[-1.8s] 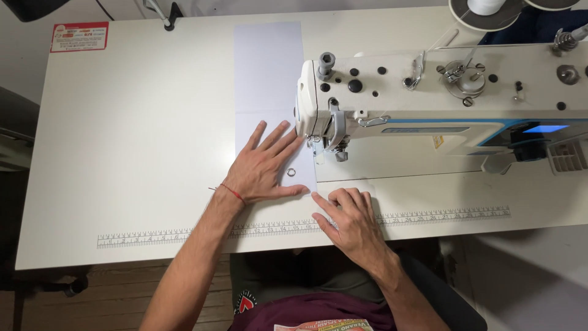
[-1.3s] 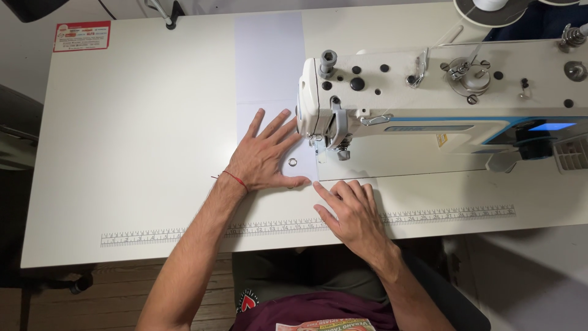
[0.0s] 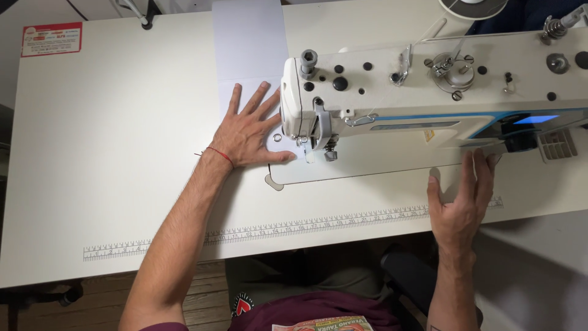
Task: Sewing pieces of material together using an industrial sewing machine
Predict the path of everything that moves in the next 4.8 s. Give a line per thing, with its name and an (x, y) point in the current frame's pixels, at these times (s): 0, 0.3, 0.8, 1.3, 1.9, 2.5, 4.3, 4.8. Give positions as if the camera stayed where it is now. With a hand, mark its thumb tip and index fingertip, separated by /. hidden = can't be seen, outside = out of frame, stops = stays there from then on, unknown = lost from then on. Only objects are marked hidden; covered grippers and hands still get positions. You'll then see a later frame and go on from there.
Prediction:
white fabric panel with two metal eyelets: (252, 79) (253, 76) (251, 70) (251, 68) (251, 66) (239, 71) hidden hidden
left hand: (294, 159)/(295, 107) (292, 153)/(294, 103) (290, 146)/(288, 100) (290, 142)/(286, 101) (290, 145)/(281, 104) (283, 143)/(279, 93) outside unknown
right hand: (434, 175)/(468, 155) (434, 175)/(470, 156) (440, 175)/(476, 155) (445, 175)/(476, 159) (444, 181)/(487, 164) (460, 211)/(507, 198) unknown

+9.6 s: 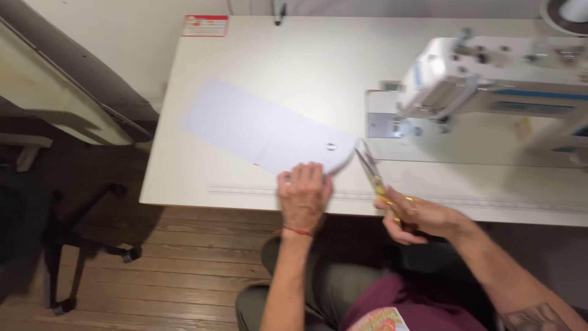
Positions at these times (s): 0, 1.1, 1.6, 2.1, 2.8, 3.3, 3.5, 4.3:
white fabric panel with two metal eyelets: (266, 131) (320, 215) (379, 194) (380, 188) (382, 192) (381, 193) (381, 195) (376, 194)
gold-handled scissors: (381, 190) (482, 194) (481, 153) stops
left hand: (327, 178)/(319, 171) (389, 204)/(381, 181) (403, 162)/(394, 130) (401, 157)/(390, 129) (395, 153)/(397, 135) (396, 134)/(390, 137) (391, 138)/(385, 140) (407, 177)/(401, 153)
right hand: (388, 187)/(394, 231) (502, 213)/(486, 196) (406, 216)/(404, 182) (409, 207)/(408, 178) (407, 208)/(406, 182) (407, 207)/(406, 182) (407, 207)/(406, 182) (399, 198)/(397, 176)

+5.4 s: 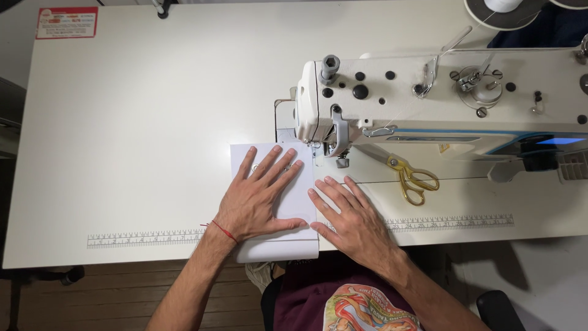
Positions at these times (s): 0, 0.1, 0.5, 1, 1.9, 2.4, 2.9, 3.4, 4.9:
right hand: (309, 224)/(308, 194) (309, 224)/(308, 194) (309, 224)/(309, 193) (327, 189)/(327, 170) (454, 196)/(479, 174) (447, 195)/(474, 176) (452, 193)/(495, 180) (306, 264)/(307, 242) (309, 259)/(307, 238)

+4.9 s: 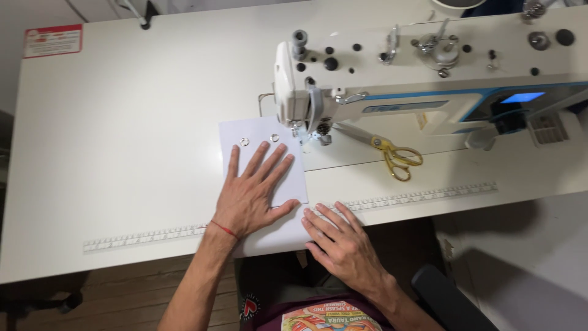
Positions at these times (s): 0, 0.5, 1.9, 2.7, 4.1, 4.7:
white fabric panel with two metal eyelets: (266, 198) (265, 192) (268, 175) (266, 171) (267, 157) (265, 154)
left hand: (298, 203)/(292, 154) (297, 194)/(290, 147) (296, 169)/(291, 129) (294, 156)/(287, 120) (289, 131)/(290, 102) (289, 127)/(291, 98)
right hand: (307, 241)/(303, 220) (307, 241)/(303, 221) (299, 210)/(303, 180) (306, 218)/(305, 195) (433, 159)/(464, 135) (440, 163)/(446, 152)

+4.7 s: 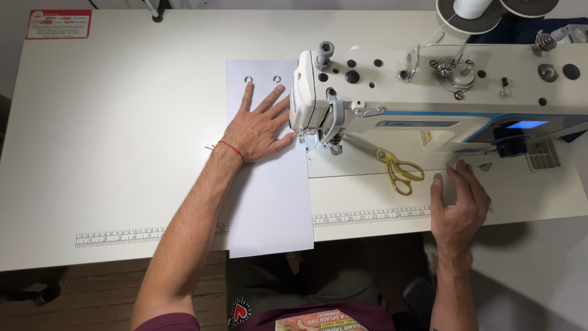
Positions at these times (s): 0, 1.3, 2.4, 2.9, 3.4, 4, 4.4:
white fabric panel with two metal eyelets: (269, 158) (263, 157) (205, 178) (205, 178) (205, 178) (205, 178) (187, 182)
gold-handled scissors: (390, 161) (397, 190) (257, 181) (186, 247) (163, 229) (361, 208) (405, 179)
left hand: (296, 134)/(300, 106) (233, 116)/(219, 115) (145, 192)/(131, 187) (158, 201)/(160, 206) (119, 225)/(130, 225) (109, 256)/(113, 242) (213, 206)/(195, 174)
right hand: (440, 181)/(447, 171) (408, 215)/(420, 182) (267, 182)/(260, 201) (201, 232)/(210, 264) (187, 228)/(197, 246) (375, 232)/(371, 218) (410, 209)/(417, 185)

